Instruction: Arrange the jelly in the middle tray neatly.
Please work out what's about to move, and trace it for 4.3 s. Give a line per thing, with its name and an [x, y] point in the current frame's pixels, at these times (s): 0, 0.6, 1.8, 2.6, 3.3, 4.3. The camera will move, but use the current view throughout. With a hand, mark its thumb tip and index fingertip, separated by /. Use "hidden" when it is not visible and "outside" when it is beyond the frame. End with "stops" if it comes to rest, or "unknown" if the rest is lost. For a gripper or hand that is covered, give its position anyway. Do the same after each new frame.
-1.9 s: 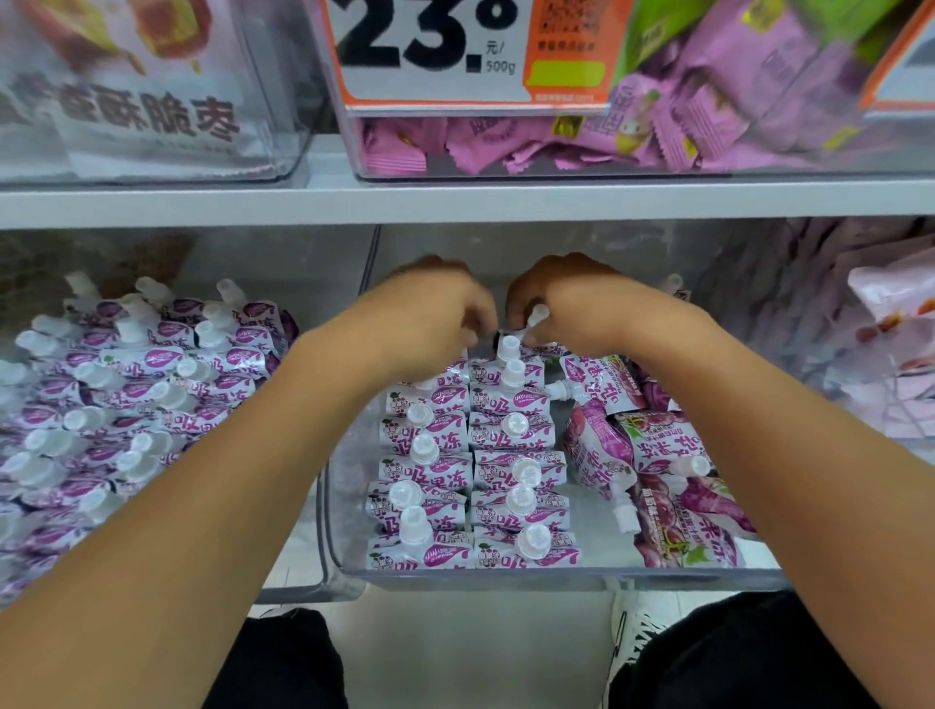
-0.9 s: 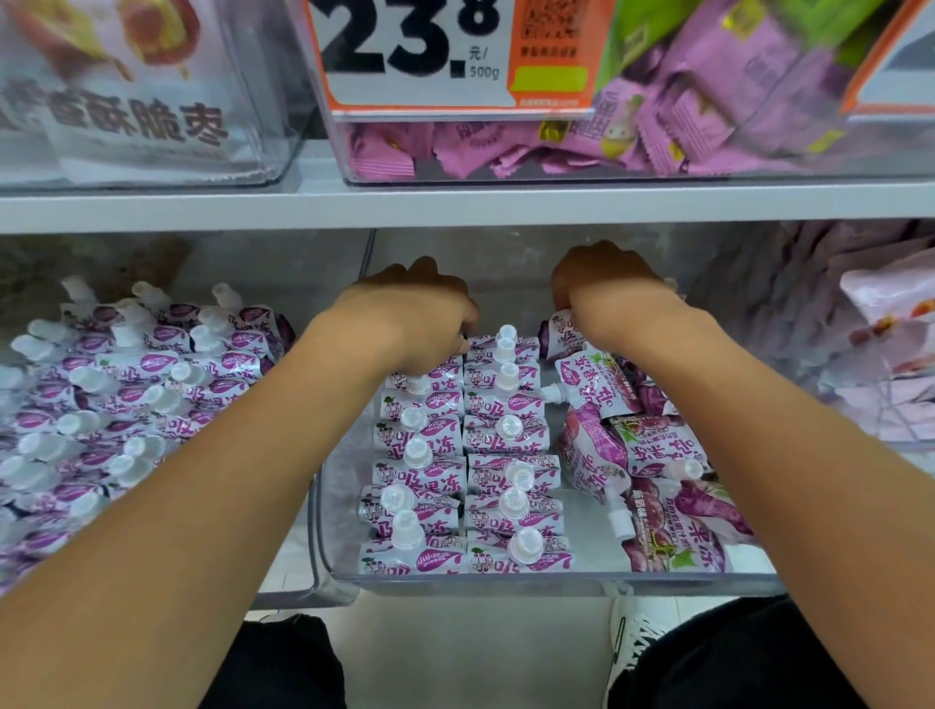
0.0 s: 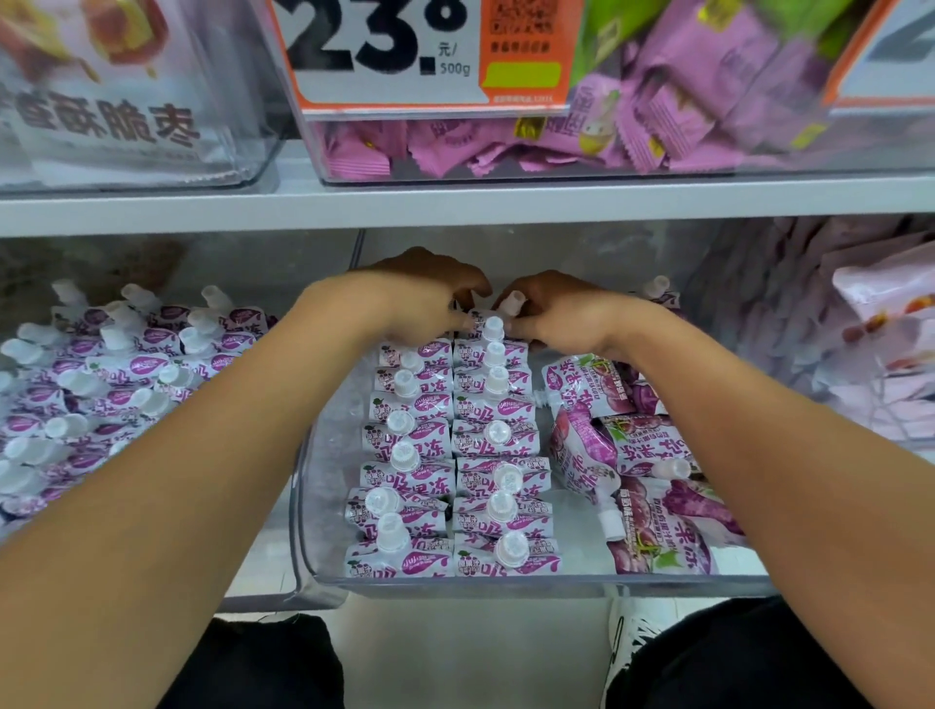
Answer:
purple jelly pouch: [587, 384] [594, 372] [495, 330] stops
left hand: [479, 320]/[490, 295] [442, 307]/[446, 333] [424, 284]/[431, 258] [458, 303]/[465, 276] [491, 393]/[486, 325] [437, 489]/[452, 464]
right hand: [502, 325]/[512, 332] [582, 371]/[582, 349] [514, 307]/[506, 317] [540, 231]/[488, 322] [531, 289]/[539, 319] [549, 333]/[526, 413]

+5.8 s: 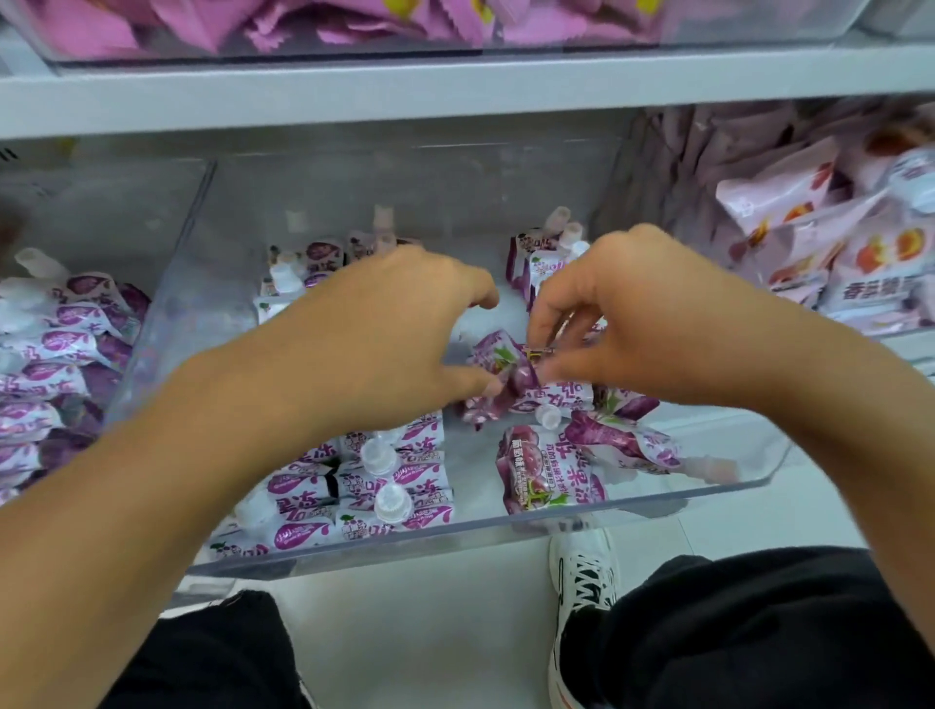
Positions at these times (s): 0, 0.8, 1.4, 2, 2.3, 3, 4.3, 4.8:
purple jelly pouch: [498, 374] [491, 387] [495, 386] [523, 474] [511, 495] stops
purple jelly pouch: [549, 468] [549, 468] [577, 465] [586, 280] [517, 395] [513, 451] [503, 455] [503, 455]
purple jelly pouch: [557, 389] [557, 389] [557, 389] [557, 389] [557, 388] [558, 386] [495, 413] [497, 416]
purple jelly pouch: [624, 441] [624, 441] [624, 441] [624, 441] [624, 441] [624, 441] [614, 437] [573, 343]
left hand: [506, 384]/[497, 289] [495, 397]/[492, 356] [498, 408]/[478, 343] [551, 457]/[510, 444] [518, 448]/[492, 449] [526, 450]/[498, 439] [482, 393]/[462, 395] [485, 396]/[475, 387]
right hand: [533, 378]/[533, 359] [583, 406]/[588, 402] [577, 465]/[553, 461] [596, 287]/[579, 237] [533, 401]/[531, 380] [588, 412]/[531, 347] [573, 418]/[538, 329] [591, 339]/[553, 288]

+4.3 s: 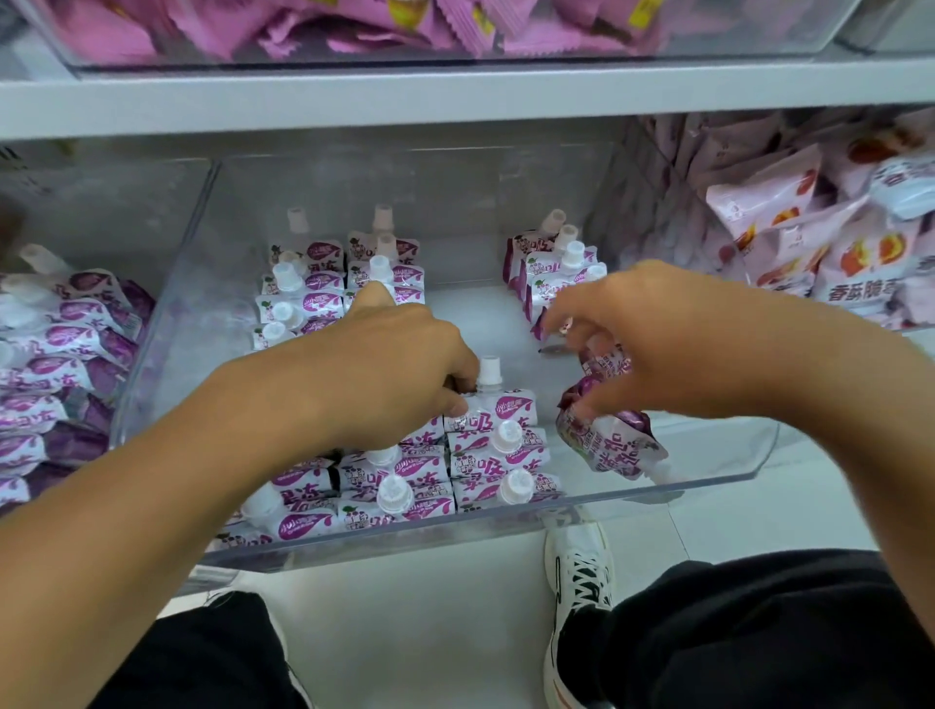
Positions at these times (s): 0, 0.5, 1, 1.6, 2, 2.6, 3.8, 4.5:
purple jelly pouch: [606, 434] [567, 343] [489, 374] [487, 375] stops
purple jelly pouch: hidden hidden hidden [578, 321] [560, 331] [476, 349] stops
purple jelly pouch: [562, 292] [562, 292] [562, 292] [562, 292] [562, 292] hidden [518, 302] [467, 312]
left hand: [479, 391]/[460, 393] [482, 394]/[472, 385] [474, 399]/[451, 376] [487, 350]/[465, 353] [485, 346]/[471, 350] [461, 331]/[462, 289] [453, 317]/[443, 312] [446, 314]/[452, 275]
right hand: [567, 415]/[533, 329] [584, 339]/[548, 289] [511, 370]/[485, 350] [582, 339]/[577, 240] [585, 309]/[554, 295] [492, 334]/[478, 343] [528, 274]/[493, 266] [497, 302]/[497, 317]

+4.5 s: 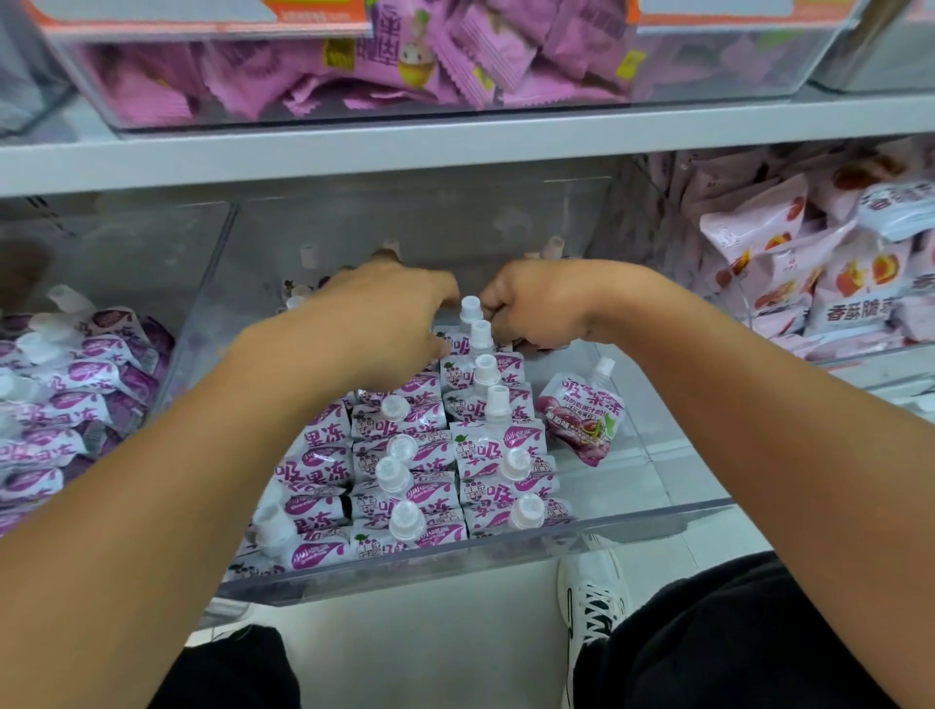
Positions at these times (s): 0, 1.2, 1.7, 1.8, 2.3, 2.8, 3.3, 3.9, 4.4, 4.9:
purple jelly pouch: hidden [507, 296] [477, 314] stops
purple jelly pouch: [532, 280] [532, 280] [532, 280] [552, 284] [465, 291] [471, 294] [473, 297] [462, 301] stops
purple jelly pouch: [580, 414] [580, 414] [580, 414] [580, 414] [580, 414] [582, 417] [543, 234] [475, 263] [457, 280] [450, 279]
left hand: [452, 342]/[458, 304] [431, 321]/[475, 322] [440, 306]/[457, 319] [439, 309]/[453, 324] [429, 298]/[438, 292] [439, 285]/[447, 290] [429, 286]/[443, 289] [410, 298]/[407, 307] [416, 317]/[417, 251] [414, 334]/[396, 251]
right hand: [502, 328]/[502, 343] [530, 260]/[509, 262] [542, 278]/[511, 256] [581, 280]/[552, 251] [471, 284]/[455, 276] [564, 386]/[576, 336] [577, 220]/[572, 187] [501, 242]/[505, 235] [484, 268]/[468, 267] [472, 219]/[461, 287]

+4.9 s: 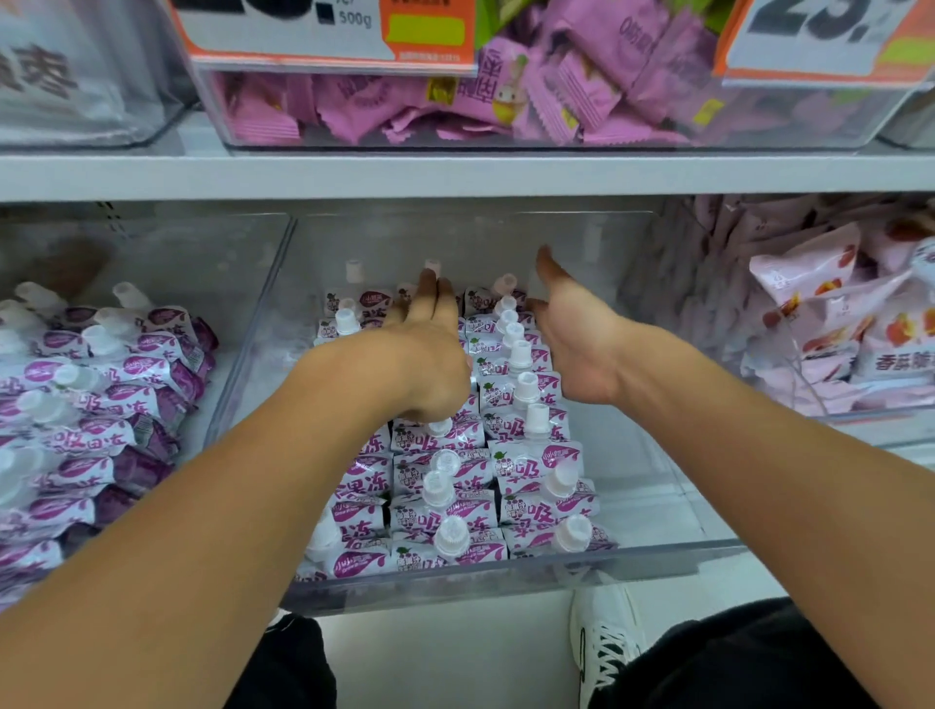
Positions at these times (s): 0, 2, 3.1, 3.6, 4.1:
right hand: [521, 246]/[500, 311] [530, 478]/[504, 457] [498, 404]/[495, 348] [483, 340]/[473, 302] [506, 328]/[482, 296]

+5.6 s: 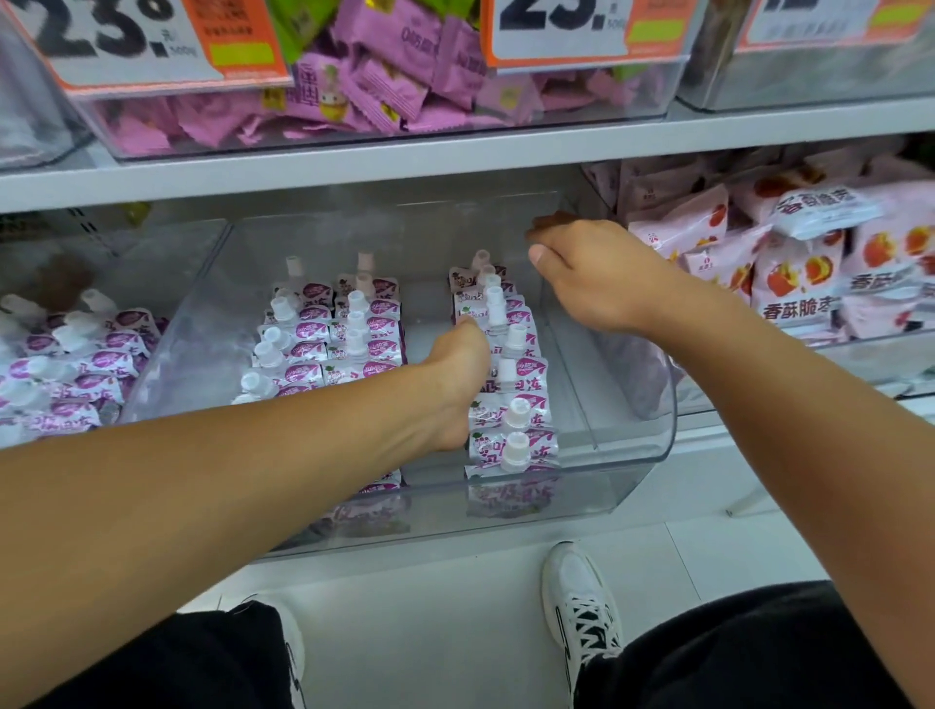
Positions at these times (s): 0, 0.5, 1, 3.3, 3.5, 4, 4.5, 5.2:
purple jelly pouch: hidden hidden [564, 444] [582, 440] [588, 448] stops
purple jelly pouch: hidden hidden [550, 404] [572, 403] [561, 412] hidden hidden hidden
purple jelly pouch: hidden hidden [544, 367] [564, 368] [552, 376] hidden hidden hidden
purple jelly pouch: hidden hidden [531, 340] [554, 339] [540, 350] hidden hidden hidden
purple jelly pouch: [479, 279] [479, 279] [475, 280] [521, 276] stops
purple jelly pouch: hidden hidden hidden hidden hidden [329, 482] [356, 481] [369, 484]
right hand: [533, 243]/[562, 276] [534, 235]/[568, 275] [530, 237]/[563, 277] [547, 227]/[568, 272] [509, 248]/[540, 270] [305, 490]/[303, 487] [320, 471]/[306, 468] [322, 383]/[343, 365]

